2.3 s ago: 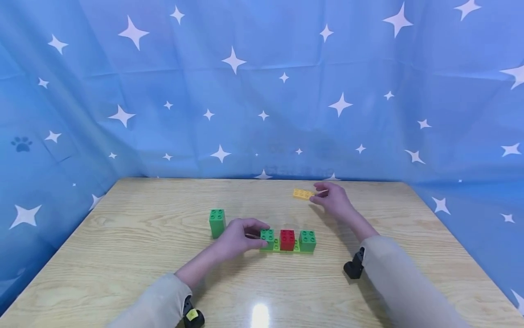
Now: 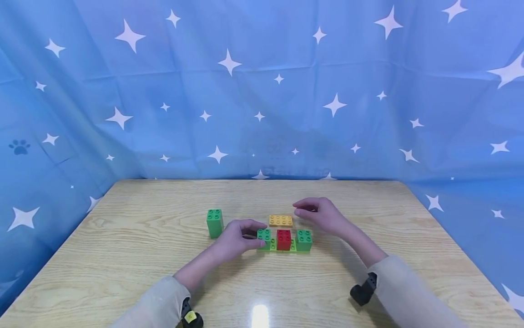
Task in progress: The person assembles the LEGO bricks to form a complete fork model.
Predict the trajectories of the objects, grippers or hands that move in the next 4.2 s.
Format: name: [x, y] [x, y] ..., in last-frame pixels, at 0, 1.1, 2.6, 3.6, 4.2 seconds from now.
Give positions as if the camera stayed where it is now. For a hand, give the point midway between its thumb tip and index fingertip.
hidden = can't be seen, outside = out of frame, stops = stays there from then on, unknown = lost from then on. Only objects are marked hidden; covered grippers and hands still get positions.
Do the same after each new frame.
lime LEGO plate with green and red brick prongs: [283, 241] [285, 239] [282, 214] stops
left hand: [273, 236] [275, 232] [281, 207] stops
right hand: [301, 210] [296, 235] [292, 210] stops

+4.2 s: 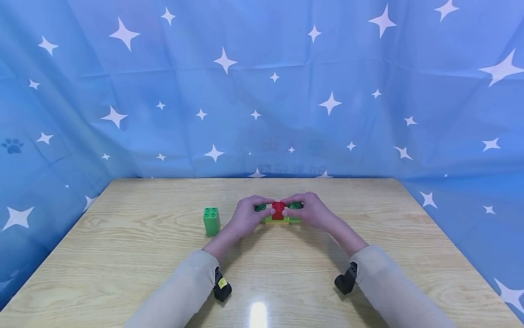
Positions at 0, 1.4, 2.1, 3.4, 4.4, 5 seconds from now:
flat yellow LEGO plate: [278, 222] [278, 222] [278, 222] [276, 212] [260, 222] [258, 222]
lime LEGO plate with green and red brick prongs: [278, 212] [276, 211] [276, 211] [281, 201] [264, 209] [261, 208]
tall green LEGO brick stack: [211, 221] [212, 222] [220, 223] [254, 230] stops
left hand: [280, 206] [212, 211] [223, 219] [257, 224] [260, 228] [258, 224]
right hand: [287, 208] [283, 209] [284, 209] [288, 199] [272, 207] [269, 207]

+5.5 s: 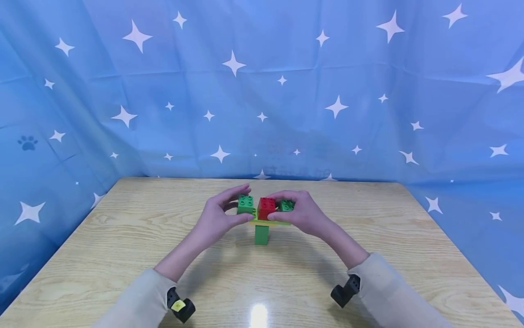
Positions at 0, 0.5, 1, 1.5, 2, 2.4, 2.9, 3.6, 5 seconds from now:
left hand: [257, 201] [270, 208] [268, 208] [267, 207] [265, 211] [265, 212] [258, 206] [248, 212] [247, 211]
right hand: [273, 209] [271, 209] [270, 210] [270, 210] [271, 212] [271, 213] [273, 204] [288, 212] [298, 213]

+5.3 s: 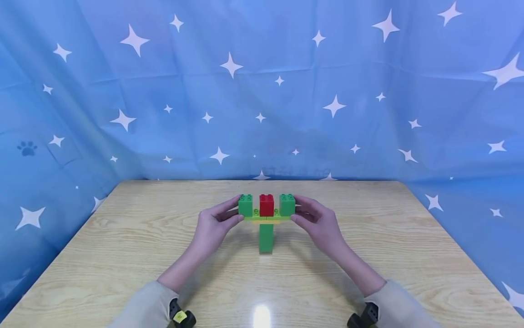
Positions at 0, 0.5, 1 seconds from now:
flat yellow LEGO plate: [266, 222] [266, 211] [265, 207]
tall green LEGO brick stack: [266, 238] [265, 228] [265, 226]
left hand: [248, 208] [249, 197] [251, 196]
right hand: [299, 208] [296, 198] [294, 198]

